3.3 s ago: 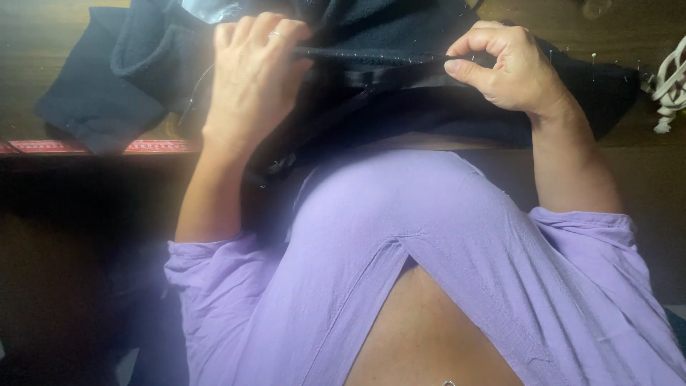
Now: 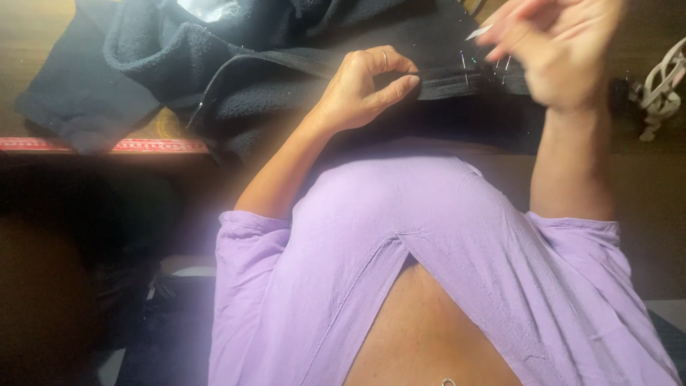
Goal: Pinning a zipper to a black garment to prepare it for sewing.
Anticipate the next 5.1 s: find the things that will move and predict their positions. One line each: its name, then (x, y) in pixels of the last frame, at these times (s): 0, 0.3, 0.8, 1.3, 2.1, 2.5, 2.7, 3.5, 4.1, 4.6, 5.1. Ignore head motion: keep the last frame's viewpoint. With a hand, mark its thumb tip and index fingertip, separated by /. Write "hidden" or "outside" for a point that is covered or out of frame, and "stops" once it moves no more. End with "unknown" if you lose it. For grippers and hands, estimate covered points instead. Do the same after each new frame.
black fleece garment: (311, 59) (309, 67) (311, 66) (311, 67) (307, 68) (369, 65) (370, 62) (369, 64) (337, 56) (337, 56) (317, 61)
long black zipper: (431, 84) (420, 86) (420, 86) (424, 88) (414, 88) (397, 91) (385, 89) (382, 84) (391, 95) (386, 85) (393, 85)
ball-head sewing pin: (475, 34) (424, 73) (418, 76) (420, 71) (423, 73) hidden hidden hidden hidden hidden hidden
left hand: (413, 80)/(414, 74) (413, 84)/(413, 75) (413, 82)/(408, 76) (413, 85)/(411, 77) (413, 84)/(413, 73) (363, 86)/(355, 79) (363, 86)/(362, 69) (359, 73)/(354, 82) (364, 99)/(377, 79) (291, 77)/(289, 75) (100, 79)/(73, 54)
right hand: (497, 24)/(521, 20) (426, 59)/(446, 58) (424, 67)/(440, 68) (419, 59)/(439, 57) (417, 84)/(428, 52) (417, 94)/(419, 71) (400, 94)/(409, 78) (402, 91)/(410, 74) (401, 92)/(410, 79) (413, 87)/(422, 79) (416, 83)/(422, 78)

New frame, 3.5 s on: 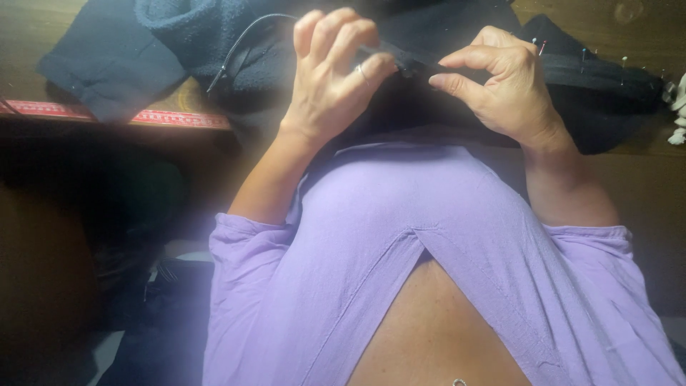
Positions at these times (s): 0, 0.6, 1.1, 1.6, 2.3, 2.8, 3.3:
black fleece garment: (402, 48) (367, 39) (367, 39) (348, 43) (420, 38) (419, 38) (330, 42)
long black zipper: (413, 70) (420, 82) (417, 72) (423, 72) (434, 76) (438, 74) (447, 71)
left hand: (393, 55)/(387, 64) (394, 83)/(408, 65) (321, 56)/(319, 53) (132, 42)/(108, 11) (384, 61)/(405, 66) (408, 68)/(397, 61) (432, 77)/(423, 60)
right hand: (431, 79)/(441, 62) (429, 80)/(441, 67) (442, 76)/(454, 68) (447, 72)/(454, 67) (452, 74)/(465, 73) (459, 75)/(472, 67) (461, 68)/(471, 66)

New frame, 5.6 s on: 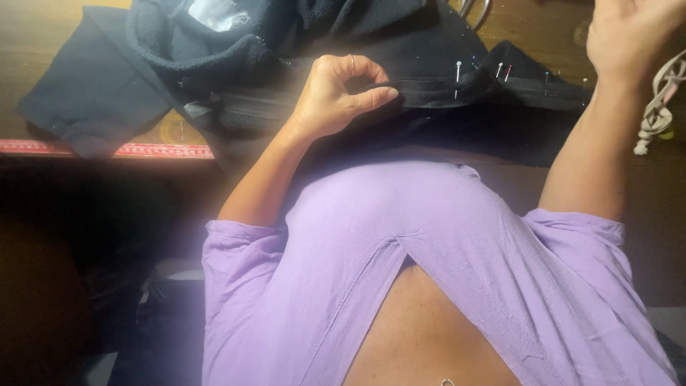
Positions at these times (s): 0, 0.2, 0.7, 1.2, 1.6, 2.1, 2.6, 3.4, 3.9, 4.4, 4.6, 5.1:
black fleece garment: (300, 64) (299, 68) (292, 75) (291, 74) (290, 76) (291, 75) (294, 77) (375, 68) (377, 69) (357, 72) stops
long black zipper: (418, 93) (403, 101) (401, 97) (401, 94) (402, 93) (407, 95) (408, 103) (393, 114) (388, 117) (384, 122) (382, 122) (380, 111)
ball-head sewing pin: hidden (413, 108) (396, 81) (396, 81) (397, 80) (402, 76) (406, 83) hidden hidden hidden hidden hidden
left hand: (394, 93)/(381, 88) (394, 96)/(384, 87) (393, 98)/(388, 84) (392, 94)/(386, 82) (393, 92)/(385, 81) (398, 94)/(392, 83) (399, 104)/(401, 92) (366, 116)/(351, 100) (345, 131)/(327, 108) (320, 131)/(303, 99) (304, 104)/(302, 91) (320, 105)/(307, 85)

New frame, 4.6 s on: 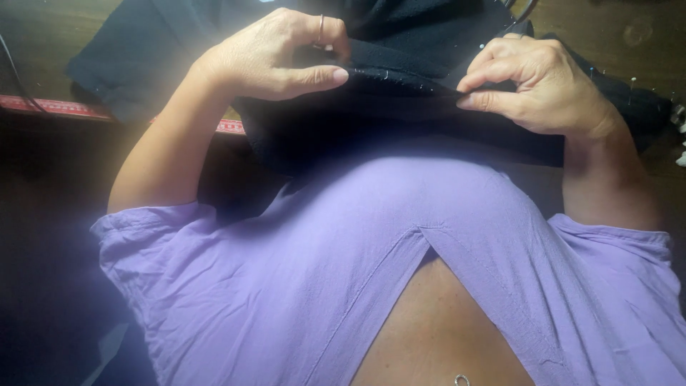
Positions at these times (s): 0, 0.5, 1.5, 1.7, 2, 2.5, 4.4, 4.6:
black fleece garment: (397, 54) (399, 53) (416, 45) (422, 46) (431, 42) (430, 41) (430, 28) (432, 30)
long black zipper: (418, 105) (415, 97) (428, 80) (430, 75) (434, 69) (430, 77) (447, 77) (453, 74)
left hand: (343, 79)/(341, 67) (355, 86)/(346, 64) (396, 96)/(376, 68) (401, 67)/(379, 57) (402, 52)/(400, 30) (406, 78)/(406, 54) (413, 70)/(407, 65) (414, 66)/(410, 60)
right hand: (457, 105)/(462, 93) (453, 87)/(451, 78) (451, 69)/(450, 62) (449, 69)/(451, 61) (449, 76)/(455, 65) (444, 88)/(452, 72) unknown

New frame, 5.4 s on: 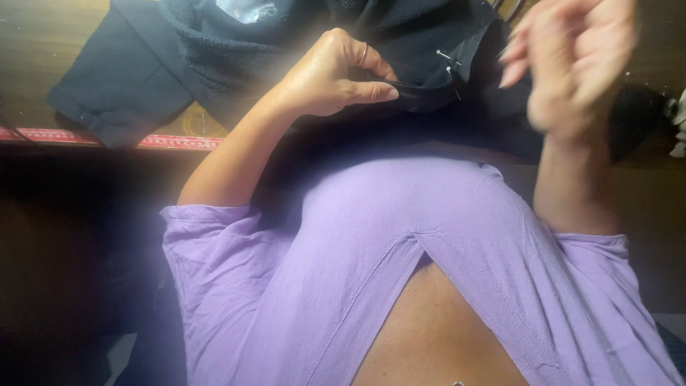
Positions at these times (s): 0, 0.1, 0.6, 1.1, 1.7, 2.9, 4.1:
black fleece garment: (407, 54) (407, 53) (398, 50) (399, 53) (394, 47) (369, 108) (375, 89)
long black zipper: (431, 96) (414, 96) (404, 98) (403, 101) (410, 102) (348, 95) (372, 116)
ball-head sewing pin: (502, 54) (429, 88) (404, 85) (397, 88) (397, 96) hidden hidden
right hand: (545, 8)/(543, 21) (452, 74)/(462, 72) (417, 86)/(419, 87) (407, 78)/(414, 73) (400, 72)/(410, 75) (377, 89)/(378, 76) (382, 105)/(387, 99)

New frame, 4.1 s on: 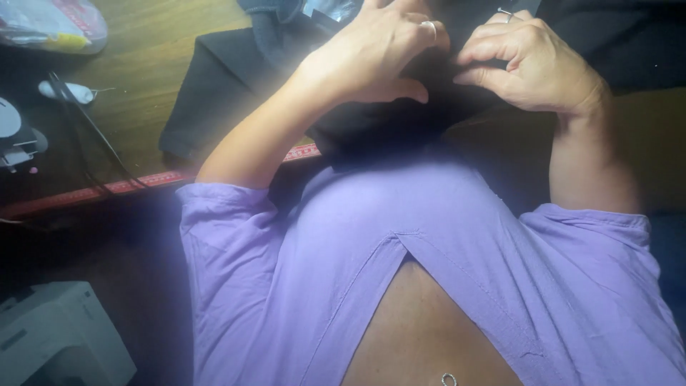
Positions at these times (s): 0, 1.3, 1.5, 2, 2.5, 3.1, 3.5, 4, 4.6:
black fleece garment: (445, 59) (432, 33) (428, 33) (399, 32) (407, 35) (397, 43) (399, 46) stops
long black zipper: (445, 88) (434, 78) (424, 77) (392, 82) (392, 101) (395, 96) (402, 100) stops
left hand: (417, 101)/(435, 44) (418, 81)/(400, 64) (393, 97)/(388, 60) (382, 92)/(364, 53) (362, 79)/(383, 75) (355, 93)/(369, 96) (387, 93)/(384, 91) (385, 85)/(389, 90) (395, 89)/(388, 89)
right hand: (454, 74)/(458, 67) (441, 67)/(441, 60) (442, 70)/(446, 69) (402, 80)/(405, 71) (404, 95)/(410, 89) (414, 98)/(406, 90) (411, 97)/(408, 96) (413, 102)/(406, 97) (408, 107)/(409, 96)

